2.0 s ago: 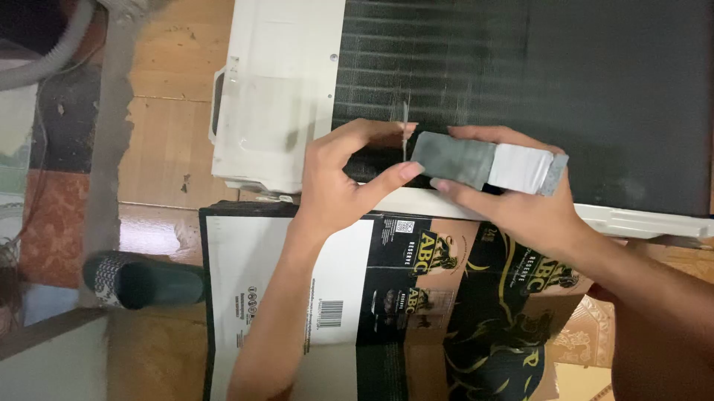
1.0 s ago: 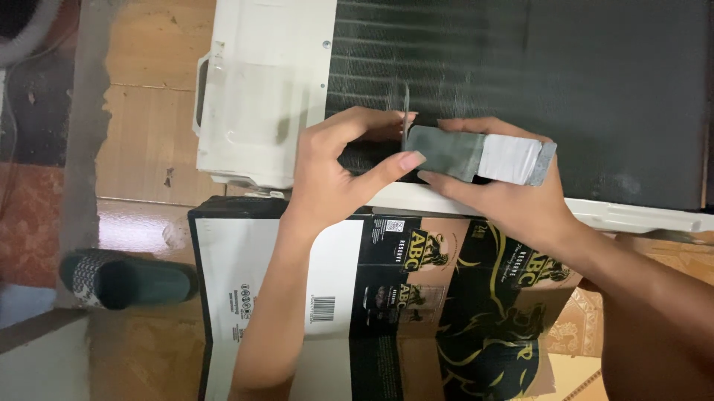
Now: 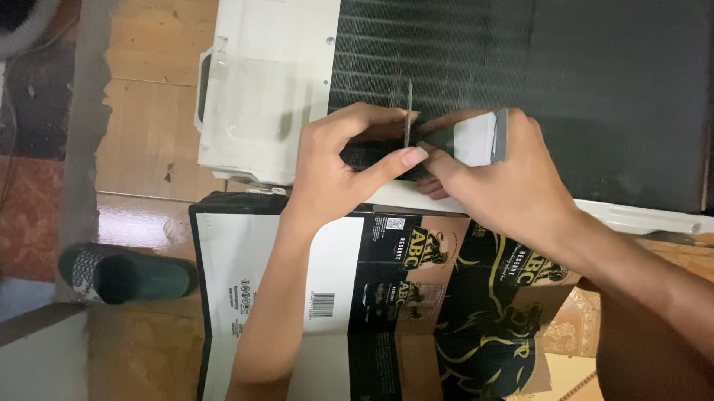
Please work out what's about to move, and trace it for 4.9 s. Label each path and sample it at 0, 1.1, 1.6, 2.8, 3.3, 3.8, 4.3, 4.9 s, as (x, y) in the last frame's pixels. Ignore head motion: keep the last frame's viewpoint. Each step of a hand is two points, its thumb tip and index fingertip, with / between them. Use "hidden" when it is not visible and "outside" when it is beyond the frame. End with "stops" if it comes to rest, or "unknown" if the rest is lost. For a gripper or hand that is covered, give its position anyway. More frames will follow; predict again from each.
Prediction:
thin gray metal plate: (408, 114) (405, 114) (407, 118) (408, 120) (408, 121) (408, 118) (405, 121) (410, 129)
metal strip with white label: (461, 143) (477, 154) (478, 158) (488, 160) (485, 158) (482, 157) (479, 153) (477, 148)
left hand: (419, 158)/(407, 120) (420, 161)/(410, 123) (422, 163)/(412, 123) (423, 166)/(411, 122) (426, 164)/(414, 123) (423, 164)/(415, 127) (422, 162)/(415, 131) (443, 160)/(416, 140)
right hand: (435, 154)/(426, 141) (449, 158)/(437, 134) (450, 160)/(437, 134) (463, 159)/(450, 133) (458, 156)/(448, 132) (454, 156)/(443, 136) stops

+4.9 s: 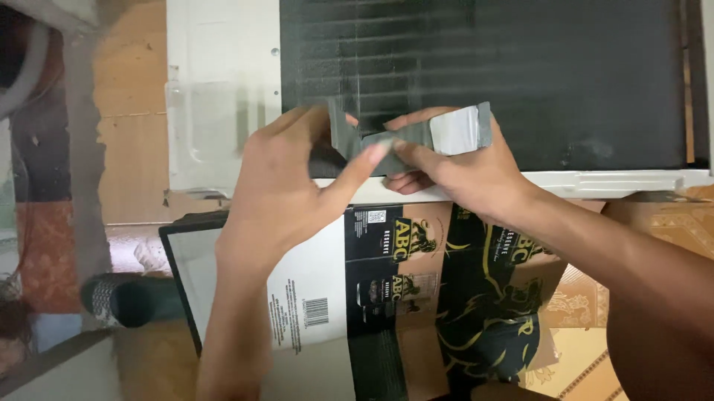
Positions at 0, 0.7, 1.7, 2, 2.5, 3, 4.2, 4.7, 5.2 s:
left hand: (378, 155)/(353, 139) (355, 141)/(353, 137) (353, 142)/(350, 144) (349, 140)/(349, 141) (355, 143)/(349, 138) (343, 138)/(343, 143) (351, 139)/(340, 148) (345, 138)/(341, 156) (342, 136)/(340, 166)
right hand: (402, 150)/(391, 130) (400, 149)/(391, 131) (399, 150)/(387, 134) (398, 146)/(388, 131) (415, 137)/(404, 117) (415, 139)/(407, 119) (406, 154)/(398, 126) (393, 155)/(394, 131) (391, 151)/(389, 133)

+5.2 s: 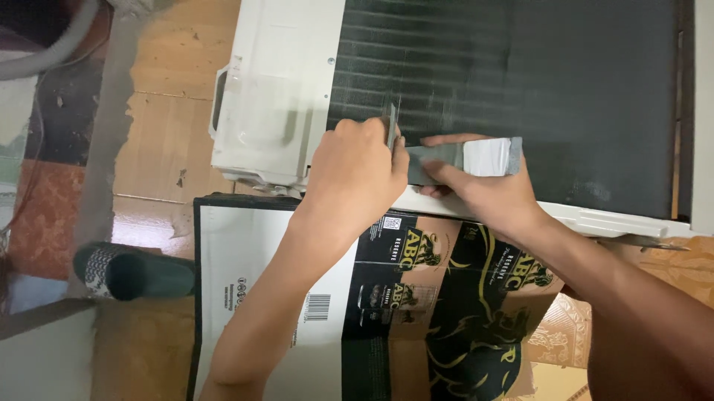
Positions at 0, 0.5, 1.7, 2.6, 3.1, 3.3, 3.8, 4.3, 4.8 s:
thin gray metal plate: (392, 128) (387, 130) (367, 116) (314, 98) (308, 99) (309, 98) (292, 87) (290, 86) (297, 106)
metal strip with white label: (461, 159) (459, 156) (471, 151) (480, 136) (479, 177) (501, 161) (524, 149) (519, 185) (516, 189)
left hand: (386, 141)/(378, 168) (396, 137)/(372, 159) (391, 124)/(352, 145) (331, 92)/(323, 81) (319, 86)/(324, 68) (319, 87)/(326, 64) (299, 79)/(303, 39) (294, 108)/(292, 12) (295, 122)/(302, 58)
right hand: (425, 163)/(425, 146) (429, 161)/(426, 146) (443, 147)/(439, 129) (439, 149)/(446, 119) (459, 177)/(451, 152) (506, 153)/(480, 127) (498, 160)/(514, 112) (505, 176)/(492, 119) (518, 178)/(487, 129)

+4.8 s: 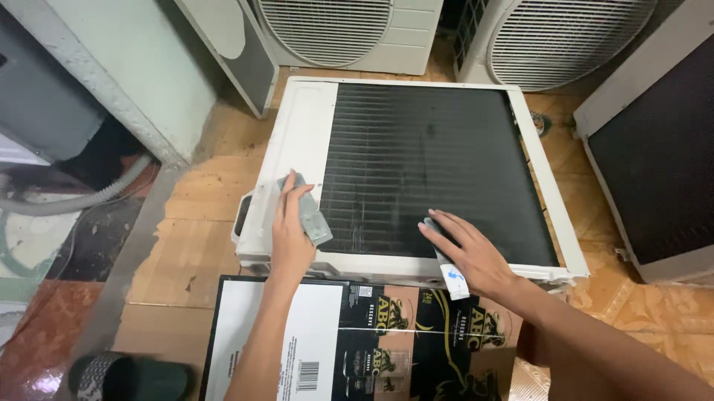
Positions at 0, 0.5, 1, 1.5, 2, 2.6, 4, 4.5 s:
thin gray metal plate: (308, 211) (323, 215) (398, 168) (395, 182) (389, 177) (389, 181) (383, 166) (375, 171)
left hand: (305, 221)/(314, 185) (319, 211)/(324, 175) (408, 154)/(409, 133) (389, 188)/(409, 159) (373, 188)/(387, 152) (376, 189)/(389, 156) (396, 155)/(399, 144) (364, 143)/(381, 172)
right hand: (445, 252)/(422, 224) (441, 251)/(418, 233) (444, 249)/(424, 232) (436, 251)/(430, 232) (429, 265)/(429, 231) (428, 266)/(428, 232) (430, 268)/(433, 230) (431, 269)/(435, 236)

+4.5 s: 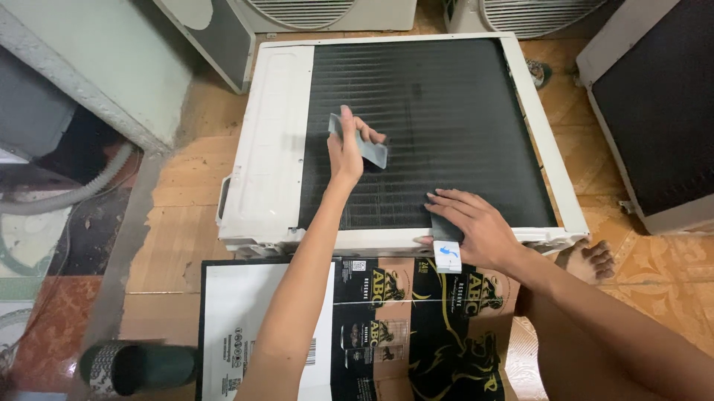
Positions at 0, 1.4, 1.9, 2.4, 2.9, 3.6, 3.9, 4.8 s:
thin gray metal plate: (359, 141) (409, 127) (421, 129) (421, 134) (422, 135) (423, 137) (425, 138) (433, 147)
metal strip with white label: (446, 238) (507, 139) (500, 148) (495, 149) (493, 151) (491, 152) (485, 156) (478, 159)
left hand: (344, 111)/(366, 142) (428, 150)/(417, 110) (439, 156)/(431, 119) (438, 159)/(429, 122) (439, 163)/(430, 127) (440, 165)/(431, 127) (442, 167)/(435, 130) (438, 184)/(442, 145)
right hand: (424, 240)/(427, 206) (497, 128)/(497, 130) (490, 136)/(491, 136) (482, 140)/(483, 140) (476, 142)/(478, 143) (475, 143)/(477, 144) (473, 147)/(472, 145) (464, 158)/(462, 155)

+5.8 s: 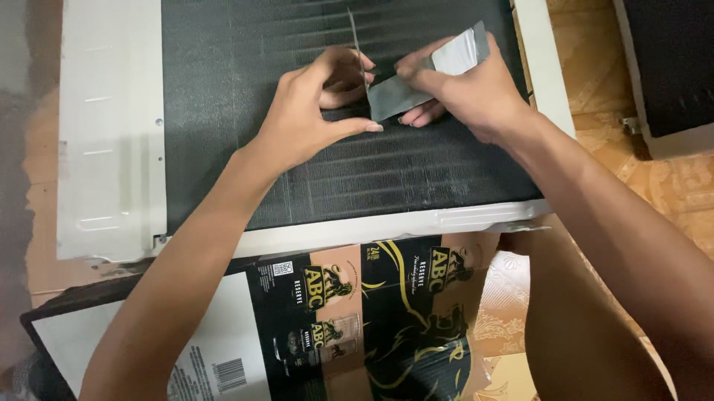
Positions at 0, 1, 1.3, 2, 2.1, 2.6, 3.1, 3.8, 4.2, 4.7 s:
thin gray metal plate: (360, 63) (361, 68) (365, 64) (368, 66) (367, 63) (361, 55) (366, 55) (323, 28) (358, 71) (357, 72)
metal strip with white label: (430, 72) (431, 82) (456, 75) (470, 61) (465, 64) (453, 72) (454, 63) (455, 70) (447, 78) (447, 79)
left hand: (376, 134)/(366, 67) (374, 133)/(366, 67) (374, 132)/(367, 62) (374, 127)/(368, 62) (375, 128)/(370, 58) (372, 124)/(364, 53) (373, 124)/(365, 50) (353, 78)/(325, 22) (374, 133)/(358, 81) (372, 133)/(363, 80)
right hand: (405, 75)/(400, 69) (408, 82)/(401, 82) (434, 65)/(426, 59) (456, 69)/(469, 39) (449, 69)/(461, 43) (452, 74)/(473, 38) (460, 49)/(485, 8) (470, 60)/(482, 18) (461, 66)/(473, 26) (459, 65)/(471, 25)

